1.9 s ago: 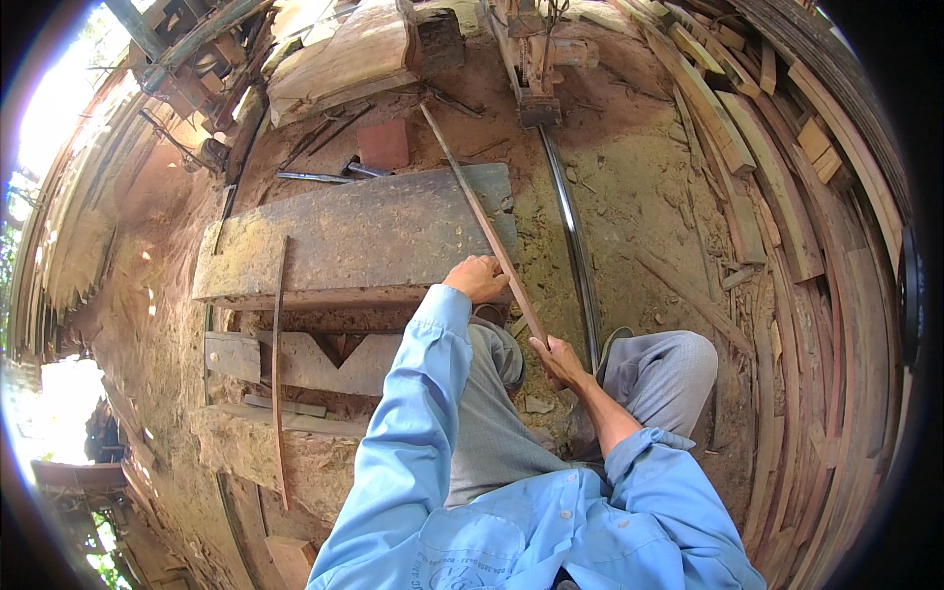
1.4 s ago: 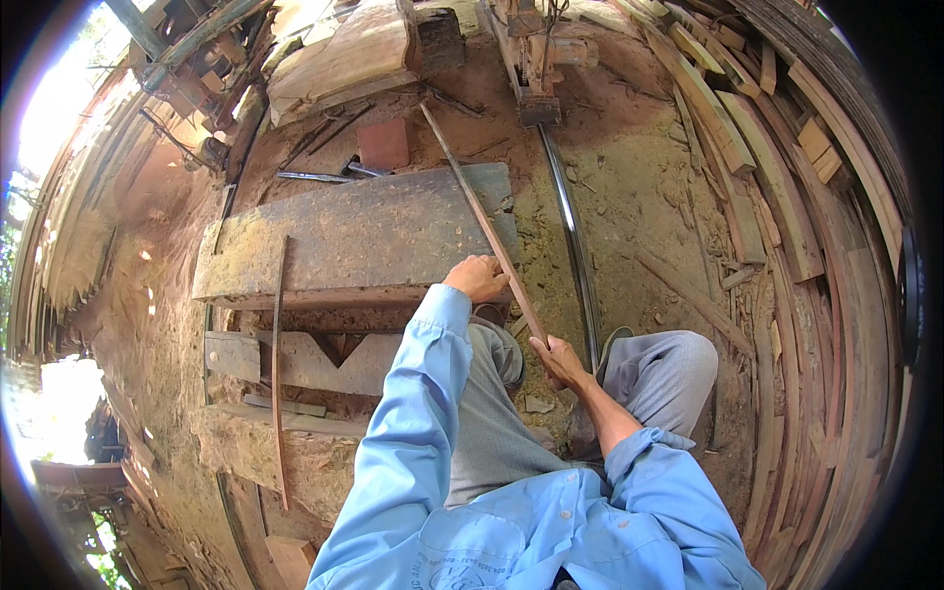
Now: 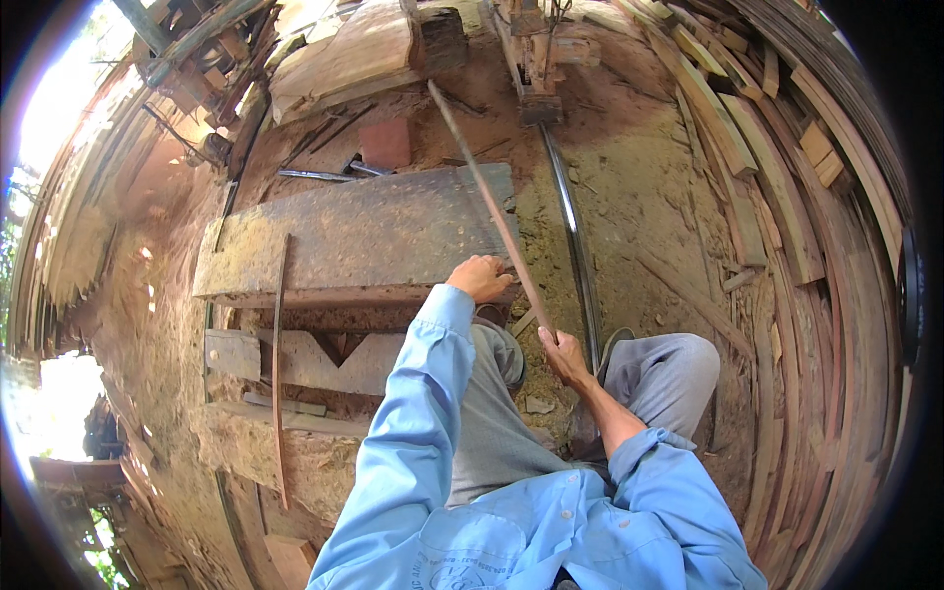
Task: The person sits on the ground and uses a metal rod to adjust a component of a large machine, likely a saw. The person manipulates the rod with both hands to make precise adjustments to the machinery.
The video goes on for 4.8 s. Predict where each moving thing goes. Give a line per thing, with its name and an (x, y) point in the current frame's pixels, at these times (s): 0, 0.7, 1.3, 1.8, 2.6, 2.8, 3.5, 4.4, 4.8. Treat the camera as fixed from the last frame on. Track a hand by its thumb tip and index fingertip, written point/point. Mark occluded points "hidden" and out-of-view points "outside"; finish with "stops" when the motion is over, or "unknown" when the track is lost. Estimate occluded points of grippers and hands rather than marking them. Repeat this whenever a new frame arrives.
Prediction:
left hand: (511, 280)/(498, 274) (509, 280)/(497, 272) (508, 278)/(497, 272) (508, 278)/(497, 272) (508, 279)/(497, 273) (508, 279)/(497, 272) (509, 278)/(497, 272) (502, 277)/(503, 272) (491, 282)/(503, 279)

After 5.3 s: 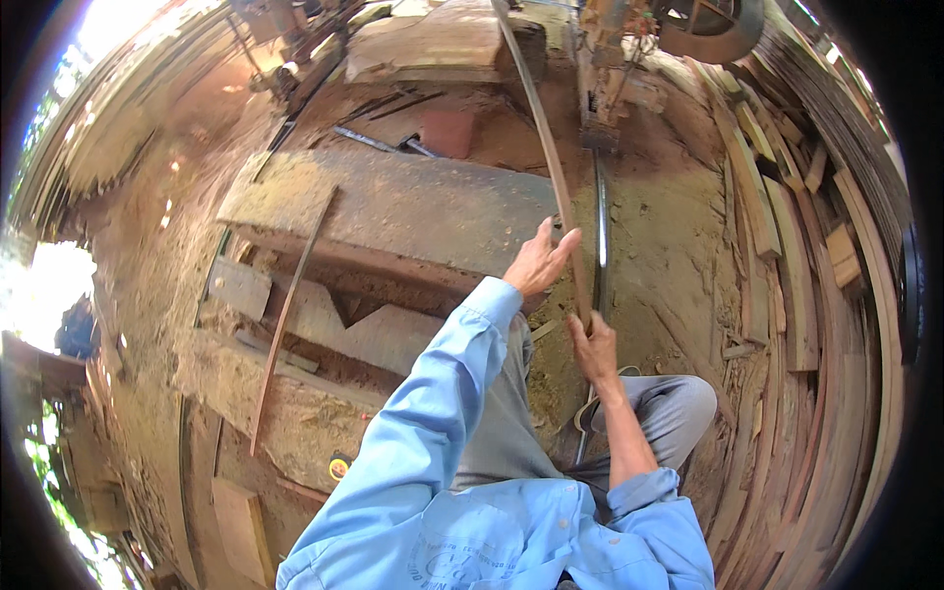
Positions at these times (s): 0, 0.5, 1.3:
long thin wooden stick: (553, 159) (324, 187) (337, 238)
left hand: (572, 236)/(544, 221) (339, 213)/(341, 219) (319, 332)/(300, 317)
right hand: (568, 321)/(578, 325) (611, 277)/(603, 268) (634, 283)/(635, 283)

